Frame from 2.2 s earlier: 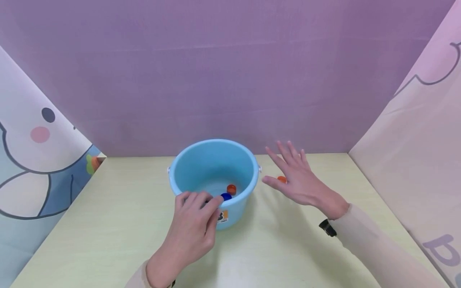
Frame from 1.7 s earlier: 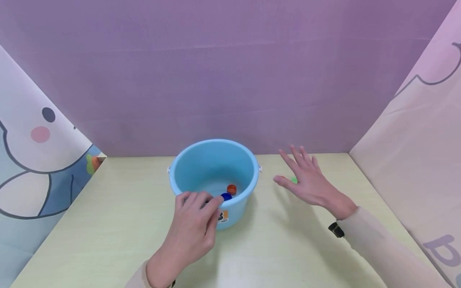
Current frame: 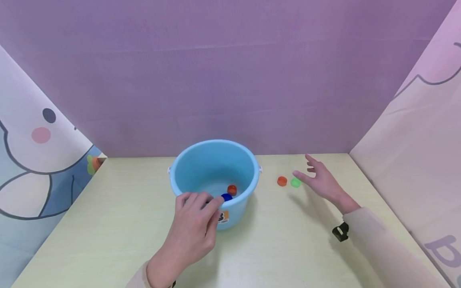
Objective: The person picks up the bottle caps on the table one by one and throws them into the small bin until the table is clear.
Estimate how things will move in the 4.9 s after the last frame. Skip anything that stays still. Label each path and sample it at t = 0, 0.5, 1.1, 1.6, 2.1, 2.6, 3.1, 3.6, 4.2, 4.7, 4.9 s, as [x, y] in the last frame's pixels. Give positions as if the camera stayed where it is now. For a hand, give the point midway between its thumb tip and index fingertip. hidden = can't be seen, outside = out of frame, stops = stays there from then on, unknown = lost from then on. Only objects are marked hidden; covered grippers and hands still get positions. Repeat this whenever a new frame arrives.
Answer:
right hand: [300, 163] [301, 168] [299, 176] [298, 179] [296, 181] [294, 182] [295, 183] [297, 182] [297, 180] [293, 177] [291, 176]

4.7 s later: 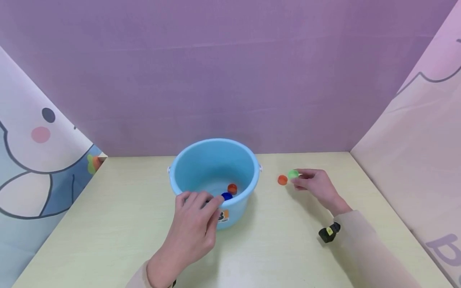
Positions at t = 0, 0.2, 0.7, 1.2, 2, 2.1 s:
green bottle cap: [293, 174] [291, 174] [287, 173] [284, 172] [279, 167] [278, 166]
right hand: [293, 176] [291, 175] [286, 175] [283, 173] [277, 170] [276, 169]

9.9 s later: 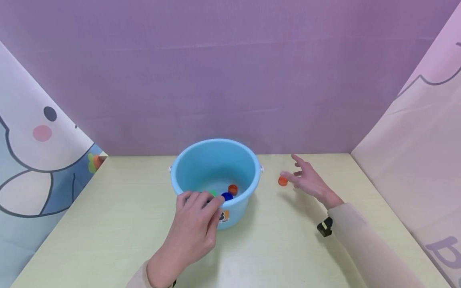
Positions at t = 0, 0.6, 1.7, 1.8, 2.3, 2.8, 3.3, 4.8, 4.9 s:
orange bottle cap: [282, 181] [282, 181] [282, 181] [282, 181] [283, 181] [284, 183] [282, 181] [279, 166] [279, 165]
right hand: [286, 164] [285, 171] [283, 180] [282, 180] [282, 183] [283, 185] [281, 183] [277, 168] [276, 168]

